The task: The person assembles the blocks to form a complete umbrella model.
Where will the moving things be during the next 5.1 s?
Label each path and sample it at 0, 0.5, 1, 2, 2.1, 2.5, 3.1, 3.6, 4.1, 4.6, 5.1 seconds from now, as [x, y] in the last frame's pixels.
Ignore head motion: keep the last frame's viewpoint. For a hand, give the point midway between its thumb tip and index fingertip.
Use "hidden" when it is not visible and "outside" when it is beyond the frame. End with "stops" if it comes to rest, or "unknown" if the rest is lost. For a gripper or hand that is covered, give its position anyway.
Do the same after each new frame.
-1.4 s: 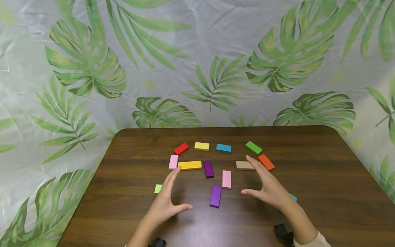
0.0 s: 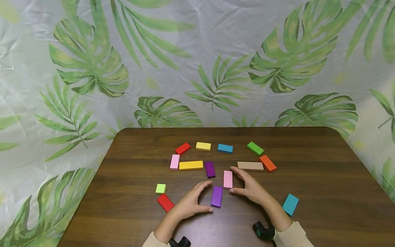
purple block: [217, 197] [217, 197] [217, 198] [222, 207] [222, 210] [225, 215] stops
pink block: [228, 180] [228, 180] [228, 179] [229, 182] [229, 183] [227, 186] [225, 188] [224, 189] [224, 192] stops
left hand: [215, 193] [218, 193] [219, 196] [224, 206] [225, 208] stops
right hand: [232, 177] [232, 177] [232, 178] [232, 180] [232, 181] [230, 184] [228, 187] [228, 186] [227, 189] [226, 190] [226, 193]

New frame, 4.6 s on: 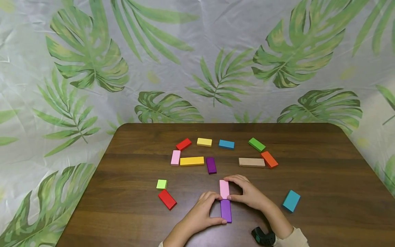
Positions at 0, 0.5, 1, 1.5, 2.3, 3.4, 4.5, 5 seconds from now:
dark purple block: [211, 165] [211, 165] [211, 165] [211, 165] [211, 165] [211, 165] [217, 167] [221, 168]
left hand: [227, 209] [227, 208] [227, 208] [227, 207] [215, 178] [213, 164] [220, 165] [224, 168]

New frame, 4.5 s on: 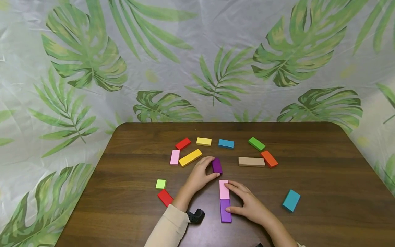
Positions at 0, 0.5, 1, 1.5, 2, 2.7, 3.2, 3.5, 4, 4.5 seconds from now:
dark purple block: [217, 167] [221, 168] [221, 169] [222, 170] stops
left hand: [219, 165] [223, 168] [224, 169] [224, 169] [225, 170] [225, 170] [225, 172] [225, 171] [212, 160] [197, 156]

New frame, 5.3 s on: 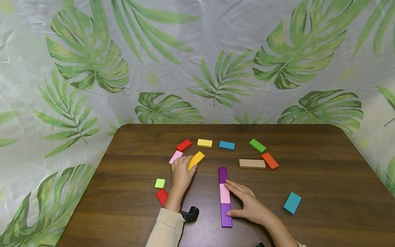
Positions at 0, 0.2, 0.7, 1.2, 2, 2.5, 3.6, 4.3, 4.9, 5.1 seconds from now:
long yellow block: [195, 161] [196, 159] [202, 157] [206, 161] [210, 162] stops
left hand: [198, 160] [198, 159] [203, 157] [207, 159] [211, 160] [213, 161] [215, 163] [222, 173] [223, 175] [224, 176]

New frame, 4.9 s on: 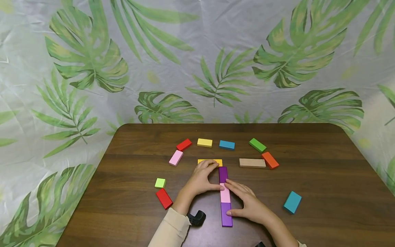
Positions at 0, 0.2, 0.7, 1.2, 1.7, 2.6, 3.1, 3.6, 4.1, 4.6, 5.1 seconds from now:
long tan wooden block: [252, 163] [252, 163] [252, 163] [252, 163] [252, 163] [252, 163] [250, 164] [248, 165] [247, 166] [245, 165] [242, 162]
right hand: [227, 195] [228, 192] [233, 183] [244, 169] [249, 162] [252, 161] [253, 161] [252, 164] [249, 166] [249, 164] [245, 162]

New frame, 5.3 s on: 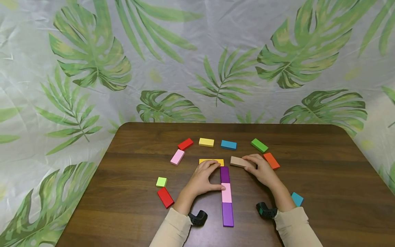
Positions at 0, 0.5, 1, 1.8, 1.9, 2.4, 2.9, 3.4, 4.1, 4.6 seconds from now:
right hand: [245, 162] [240, 162] [239, 162] [239, 162] [239, 162] [239, 162] [240, 160] [250, 156] [267, 156] [274, 158]

